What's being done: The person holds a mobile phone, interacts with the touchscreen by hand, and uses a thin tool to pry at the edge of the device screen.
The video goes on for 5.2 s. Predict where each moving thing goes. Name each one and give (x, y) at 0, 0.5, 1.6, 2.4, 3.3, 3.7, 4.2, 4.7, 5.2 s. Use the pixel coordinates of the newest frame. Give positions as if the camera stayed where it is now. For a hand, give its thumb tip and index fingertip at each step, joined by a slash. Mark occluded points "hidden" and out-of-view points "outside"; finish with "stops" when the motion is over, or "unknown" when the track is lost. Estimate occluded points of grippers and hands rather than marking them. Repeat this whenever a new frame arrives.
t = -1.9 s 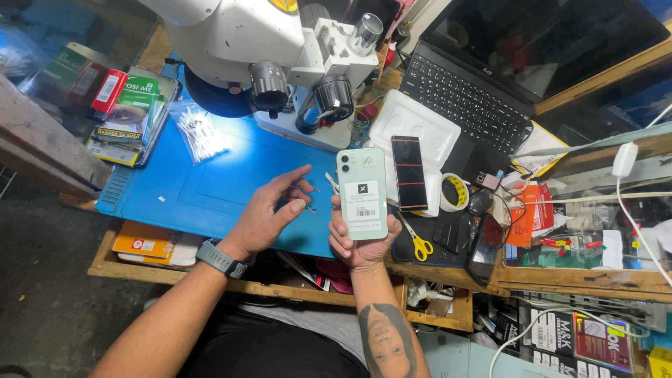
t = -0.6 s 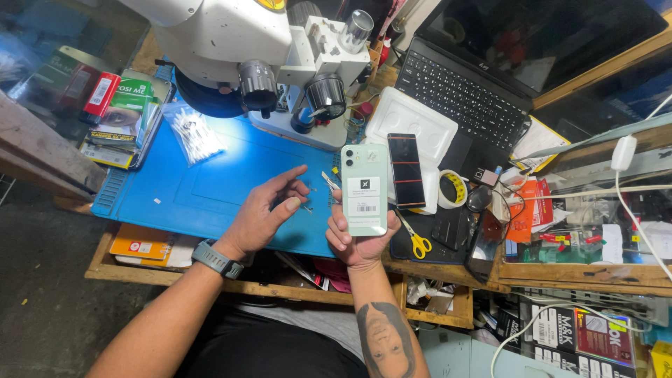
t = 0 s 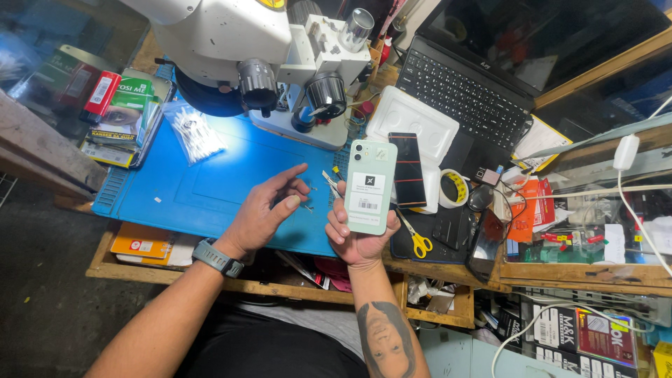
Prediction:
mint green iPhone with white label: (370, 187) (368, 188) (368, 188) (367, 189) (352, 188) (355, 189) (358, 189) (355, 189) (352, 189)
left hand: (298, 199)/(304, 168) (298, 199)/(305, 166) (297, 200)/(304, 167) (297, 199)/(304, 166) (283, 201)/(294, 165) (98, 345)/(100, 294) (86, 313)/(155, 325) (94, 321)/(163, 335) (120, 316)/(160, 335)
right hand: (398, 214)/(339, 185) (398, 212)/(338, 187) (400, 211)/(339, 190) (398, 211)/(337, 190) (379, 212)/(328, 186) stops

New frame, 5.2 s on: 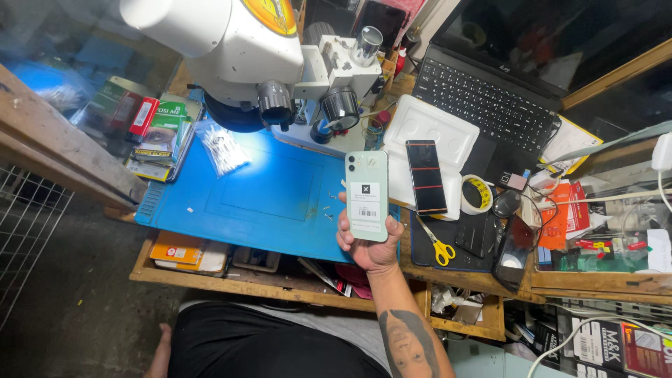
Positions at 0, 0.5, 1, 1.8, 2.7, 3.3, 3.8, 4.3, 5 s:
left hand: (160, 315)/(194, 334) (170, 309)/(198, 321) (213, 345)/(204, 301) (150, 295)/(116, 296) (182, 297)/(210, 307) (185, 299)/(215, 304) (176, 317)/(202, 326) stops

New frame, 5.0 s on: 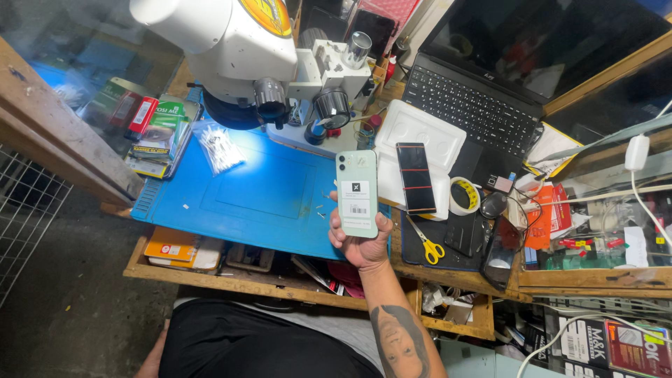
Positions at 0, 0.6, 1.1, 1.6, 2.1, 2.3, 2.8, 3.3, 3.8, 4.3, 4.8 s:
mint green iPhone with white label: (357, 193) (358, 194) (359, 188) (354, 188) (354, 186) (356, 186) (355, 187) (345, 192) (292, 178) (297, 182) (307, 190)
wide wooden drawer: (268, 274) (268, 274) (274, 271) (274, 257) (274, 250) hidden hidden hidden hidden hidden hidden
left hand: (170, 318)/(190, 329) (152, 305)/(167, 309) (141, 240)/(158, 225) (145, 225)/(186, 191) (145, 224)/(184, 188) (147, 223)/(184, 188) (159, 221)/(131, 227) (338, 223)/(317, 179) (288, 177)/(301, 164) (272, 163)/(313, 169) (283, 170)/(321, 184)
right hand: (383, 213)/(334, 194) (384, 212)/(335, 193) (383, 208)/(336, 189) (380, 207)/(332, 191) (380, 205)/(331, 189) (382, 205)/(333, 189) (382, 204)/(333, 188) (362, 216)/(329, 196) (297, 224)/(325, 174) (311, 219)/(332, 177) (301, 234)/(318, 191)

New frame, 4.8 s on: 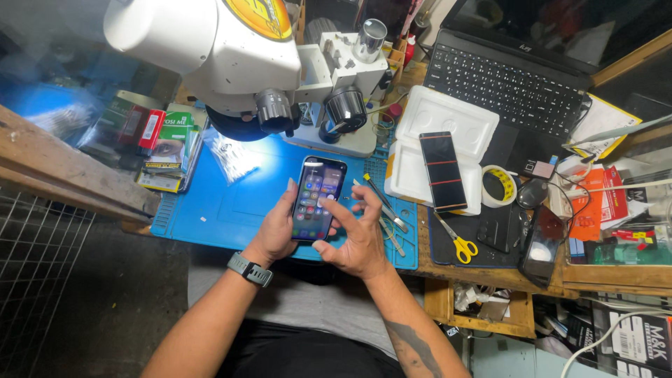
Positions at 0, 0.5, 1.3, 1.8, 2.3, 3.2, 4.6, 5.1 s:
left hand: (290, 180)/(331, 192) (287, 180)/(332, 190) (284, 182)/(328, 193) (290, 180)/(331, 189) (291, 182)/(328, 191) (288, 179)/(325, 179) (280, 175)/(326, 179) (275, 173)/(323, 178)
right hand: (312, 247)/(327, 201) (341, 243)/(351, 209) outside/(457, 302) (322, 324)/(310, 314) (299, 311)/(317, 305) (348, 213)/(351, 205) (338, 238)/(345, 200) (333, 249)/(340, 198)

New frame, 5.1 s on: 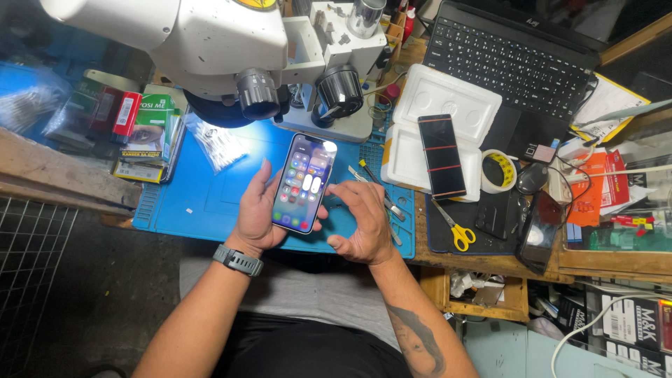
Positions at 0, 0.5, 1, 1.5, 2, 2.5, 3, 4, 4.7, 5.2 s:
mint green iPhone with white label: (303, 184) (304, 186) (307, 187) (307, 187) (308, 187) (308, 186) (303, 182) (289, 174) (224, 159) (212, 156)
black phone with red bands: (442, 156) (442, 156) (442, 156) (442, 156) (442, 156) (442, 156) (442, 156) (446, 168) (300, 203) (279, 170)

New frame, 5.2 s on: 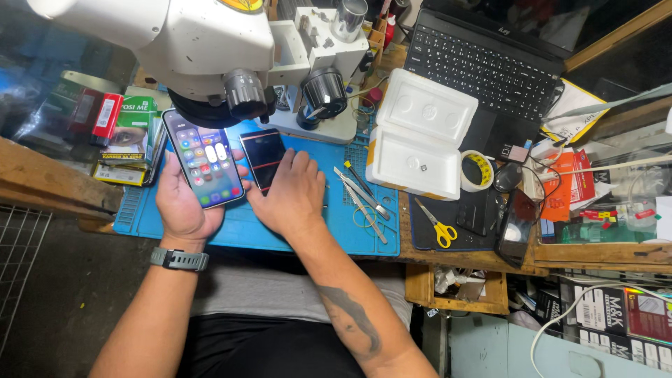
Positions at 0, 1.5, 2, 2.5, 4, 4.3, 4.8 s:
mint green iPhone with white label: (203, 158) (215, 160) stops
left hand: (169, 151)/(216, 138) (180, 148)/(230, 141) stops
right hand: (248, 186)/(293, 151) (344, 210)/(350, 208) (427, 177)/(427, 167) (443, 171)/(444, 170) (317, 167)/(315, 152) (304, 169)/(303, 156) (316, 172)/(305, 169)

